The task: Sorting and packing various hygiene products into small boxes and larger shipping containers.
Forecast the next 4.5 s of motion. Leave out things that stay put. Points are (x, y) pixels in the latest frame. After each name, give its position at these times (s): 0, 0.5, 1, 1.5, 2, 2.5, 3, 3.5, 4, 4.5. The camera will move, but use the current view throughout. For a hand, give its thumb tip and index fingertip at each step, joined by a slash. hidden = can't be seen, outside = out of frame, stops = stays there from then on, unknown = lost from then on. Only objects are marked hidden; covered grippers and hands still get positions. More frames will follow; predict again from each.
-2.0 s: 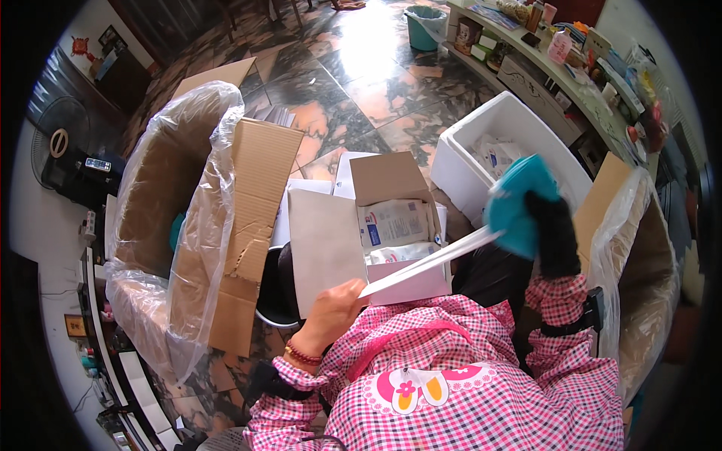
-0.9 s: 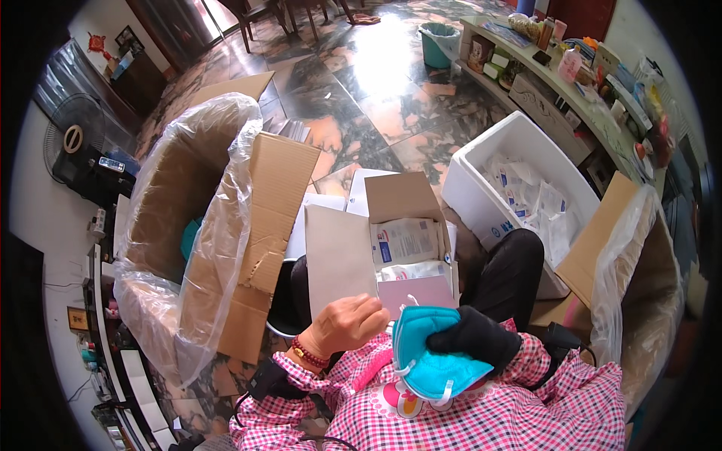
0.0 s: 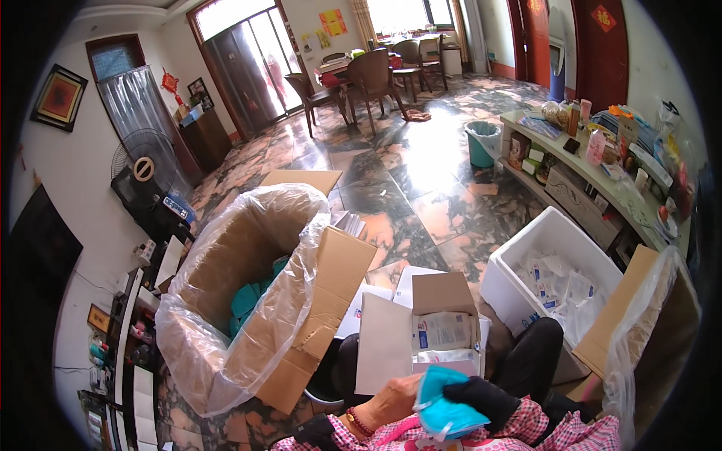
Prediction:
stack of teal face masks: (446, 404) (617, 343) (481, 348) (476, 346) (465, 334) (462, 340) (429, 338) (442, 372) (444, 381) (449, 394)
left hand: (434, 394)/(437, 386) (340, 377)/(342, 379) (339, 378)/(346, 378) (338, 374)/(329, 370) (424, 374)/(424, 370) (431, 353)/(433, 351) (415, 344)/(412, 333) (437, 367)/(424, 353) (434, 364)/(438, 351) (440, 378)/(442, 362)
right hand: (444, 388)/(435, 392) (556, 343)/(545, 337) (493, 335)/(484, 328) (484, 339)/(479, 329) (471, 328)/(469, 328) (466, 348)/(465, 337) (460, 354)/(461, 344) (450, 369)/(456, 348) (442, 376)/(447, 368) (451, 385)/(446, 378)

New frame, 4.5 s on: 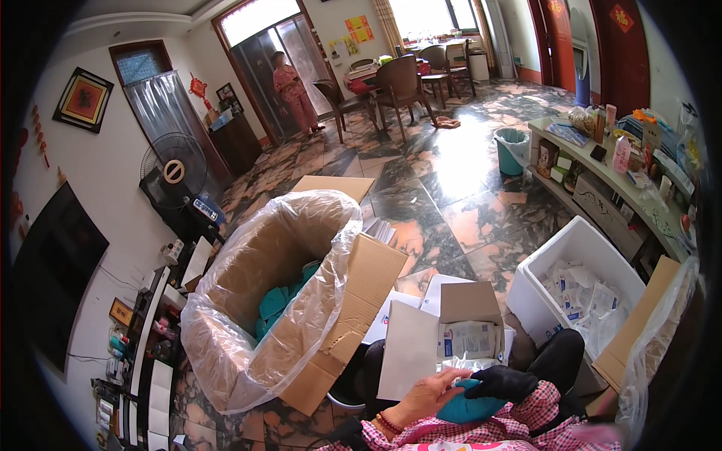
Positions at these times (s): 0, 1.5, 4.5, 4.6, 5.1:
stack of teal face masks: (468, 403) (464, 418) (486, 376) (488, 375) (524, 364)
bunch of white elastic straps: hidden hidden (445, 378) (449, 378) (402, 356)
left hand: (461, 387)/(465, 371) (454, 400)/(452, 400) (442, 377)/(442, 393) (442, 382)/(435, 404) (391, 356)/(389, 373)
right hand: (471, 394)/(467, 386) (458, 407)/(461, 402) (489, 347)/(474, 356) (492, 347)/(476, 355) (536, 327)/(526, 332)

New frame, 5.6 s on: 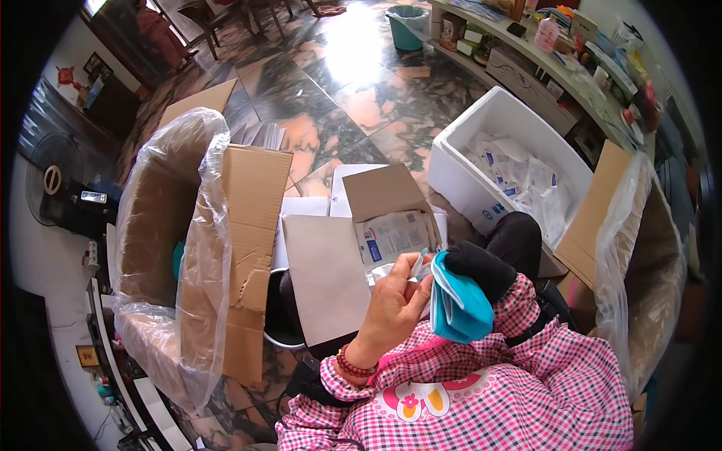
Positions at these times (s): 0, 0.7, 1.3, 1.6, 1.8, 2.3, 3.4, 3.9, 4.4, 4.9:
stack of teal face masks: (459, 301) (460, 262) (485, 251) (458, 301) (444, 293) (452, 235) (410, 241) (430, 265) (415, 284) (418, 305)
bunch of white elastic straps: (415, 268) (380, 287) (406, 256) (415, 261) (392, 281) (359, 283) hidden hidden (406, 244) (406, 244)
left hand: (426, 272)/(426, 267) (333, 293)/(349, 283) (407, 255)/(411, 249) (420, 269)/(421, 266) (393, 272)/(398, 286) (336, 265)/(356, 286) (410, 255)/(401, 234) (405, 289)/(421, 274) (397, 271)/(385, 250) (417, 279)/(408, 271)
right hand: (447, 255)/(438, 276) (460, 234)/(447, 236) (469, 233)/(459, 231) (444, 263)/(426, 273) (437, 261)/(424, 269) (470, 212)/(450, 215) (444, 216)/(435, 216) (450, 236)/(431, 240) (414, 269)/(416, 257) (408, 297)/(418, 274)

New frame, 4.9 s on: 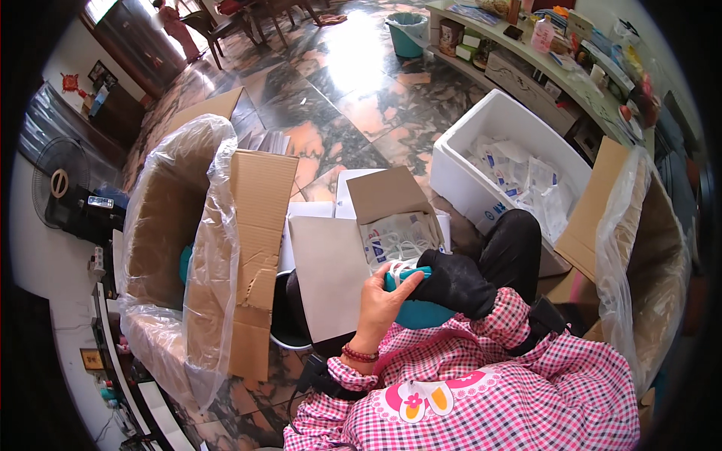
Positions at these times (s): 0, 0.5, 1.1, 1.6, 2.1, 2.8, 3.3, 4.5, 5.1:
stack of teal face masks: (420, 301) (429, 315) (429, 321) (425, 336) (438, 304) (455, 322) (452, 332) (457, 307) (447, 301)
bunch of white elastic straps: hidden hidden (402, 288) (397, 286) (370, 267) (419, 281) (416, 287) (424, 274) (398, 267)
left hand: (419, 276)/(410, 268) (402, 274)/(413, 279) (383, 275)/(393, 286) (395, 273)/(408, 287) (350, 261)/(348, 257) (424, 310)/(425, 294) (418, 319)/(408, 320) (423, 277)/(441, 282) (392, 278)/(401, 299)
right hand: (410, 293)/(420, 272) (415, 301)/(416, 284) (417, 303)/(411, 295) (416, 319)/(411, 306) (431, 288)/(428, 281) (433, 302)/(435, 298) (438, 309)/(425, 305) (436, 280)/(441, 279) (440, 265)/(426, 269)

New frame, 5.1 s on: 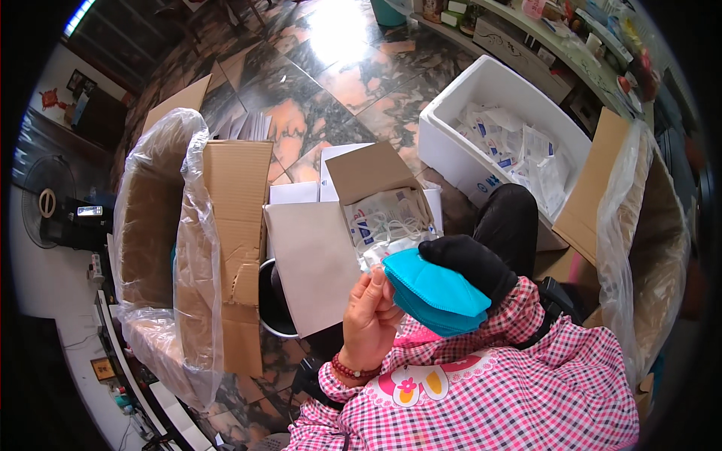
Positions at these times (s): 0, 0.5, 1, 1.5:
stack of teal face masks: (435, 292) (436, 301) (484, 241) (412, 225)
bunch of white elastic straps: (378, 262) (378, 288) (274, 347) (359, 216)
left hand: (372, 274)/(384, 296) (362, 289)/(373, 308) (240, 335)/(244, 317) (357, 224)/(368, 219)
right hand: (427, 254)/(412, 258) (425, 263)/(410, 267) (452, 241)/(439, 227) (428, 197)/(409, 198)

